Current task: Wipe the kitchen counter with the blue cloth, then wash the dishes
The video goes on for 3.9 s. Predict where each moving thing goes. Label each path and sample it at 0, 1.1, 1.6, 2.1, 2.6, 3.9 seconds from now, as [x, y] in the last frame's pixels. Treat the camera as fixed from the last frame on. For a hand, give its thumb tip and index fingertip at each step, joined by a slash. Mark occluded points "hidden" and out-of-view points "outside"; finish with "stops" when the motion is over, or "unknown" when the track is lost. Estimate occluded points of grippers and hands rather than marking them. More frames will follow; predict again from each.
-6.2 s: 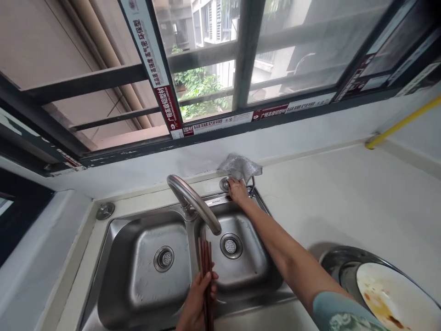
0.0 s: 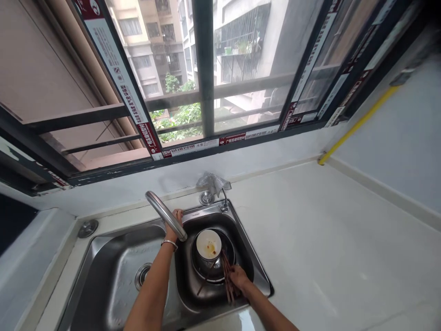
white bowl with dark rim: [209, 246] [209, 246] [209, 246] [209, 248] [208, 253] [199, 269]

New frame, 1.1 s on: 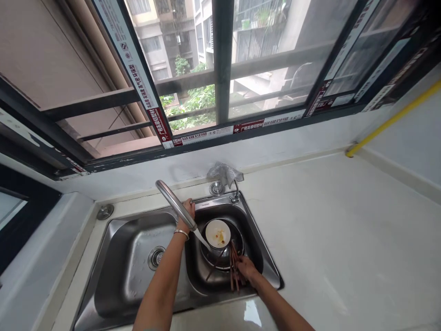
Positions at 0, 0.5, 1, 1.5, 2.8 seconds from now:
white bowl with dark rim: [218, 234] [217, 235] [217, 237] [216, 242] [207, 256]
right hand: [234, 264]/[232, 263] [233, 243]/[232, 242] [224, 238]/[227, 243] [224, 241]/[226, 244] unknown

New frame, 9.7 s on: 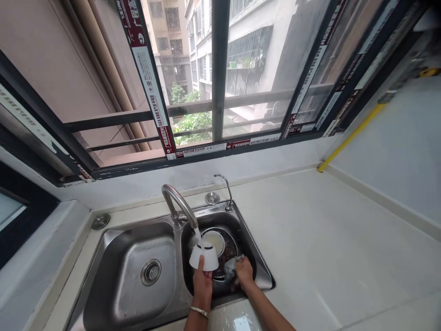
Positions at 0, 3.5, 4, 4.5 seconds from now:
white bowl with dark rim: [204, 257] [248, 215] [272, 208] [273, 209]
blue-grey cloth: [232, 267] [258, 233] [273, 227] [217, 244]
left hand: [203, 257]/[202, 254] [206, 273]/[205, 267] [206, 270]/[207, 265] [208, 270]/[206, 267]
right hand: [232, 255]/[235, 260] [257, 222]/[259, 212] [271, 212]/[272, 218] [215, 248]/[214, 237]

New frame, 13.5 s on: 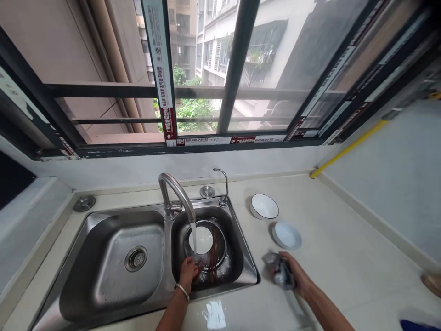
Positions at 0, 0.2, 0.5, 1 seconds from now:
blue-grey cloth: hidden [229, 258] [196, 253] hidden
left hand: [195, 261]/[194, 257] [194, 262]/[193, 257] [180, 246]/[181, 243] [186, 204]/[181, 199]

